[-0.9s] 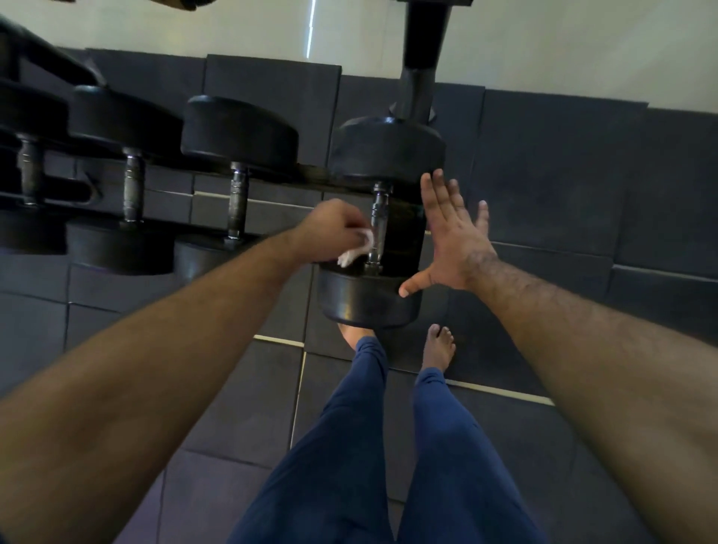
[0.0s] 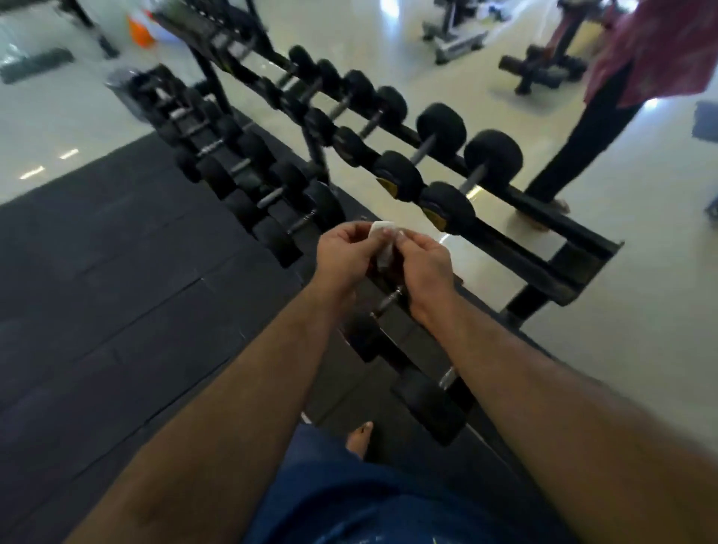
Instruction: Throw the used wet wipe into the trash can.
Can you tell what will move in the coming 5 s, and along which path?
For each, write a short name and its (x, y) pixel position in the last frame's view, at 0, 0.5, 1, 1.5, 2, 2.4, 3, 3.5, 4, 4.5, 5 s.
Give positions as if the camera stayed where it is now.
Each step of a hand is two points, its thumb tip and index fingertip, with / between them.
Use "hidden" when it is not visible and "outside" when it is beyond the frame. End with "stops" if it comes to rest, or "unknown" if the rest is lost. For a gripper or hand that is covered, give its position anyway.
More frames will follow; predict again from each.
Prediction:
crumpled white wet wipe: (383, 236) (136, 138) (33, 99) outside outside outside outside outside (44, 13) (64, 35) hidden
left hand: (389, 229)/(383, 234) (130, 142)/(127, 124) (26, 100)/(24, 93) outside outside outside outside outside (45, 12)/(45, 13) (65, 34)/(67, 36) (75, 40)/(77, 44)
right hand: (393, 236)/(386, 235) (138, 155)/(141, 139) (42, 108)/(37, 106) outside outside outside outside (34, 2)/(41, 5) (67, 21)/(76, 25) (79, 39)/(85, 44) (84, 45)/(94, 49)

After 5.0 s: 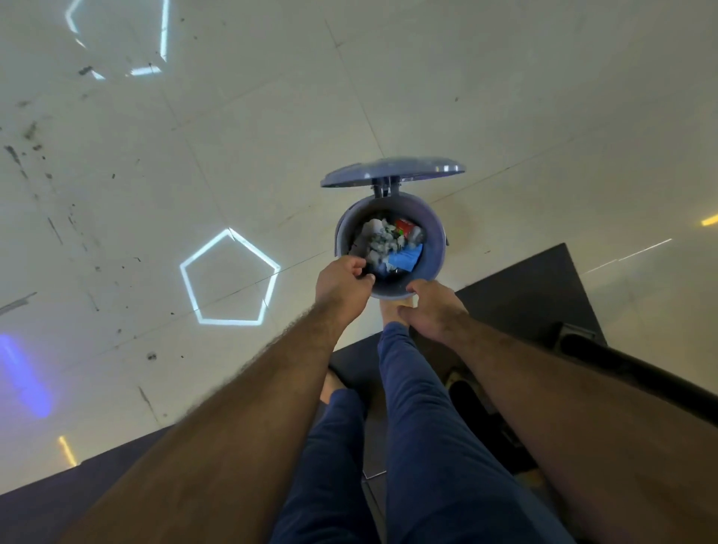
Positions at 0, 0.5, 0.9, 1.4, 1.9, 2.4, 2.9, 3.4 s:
left hand: (371, 275)/(363, 261) (356, 284)/(355, 268) (432, 403)/(431, 347) outside outside outside outside outside
right hand: (398, 308)/(410, 286) (399, 312)/(415, 284) (462, 439)/(503, 379) outside outside outside outside outside

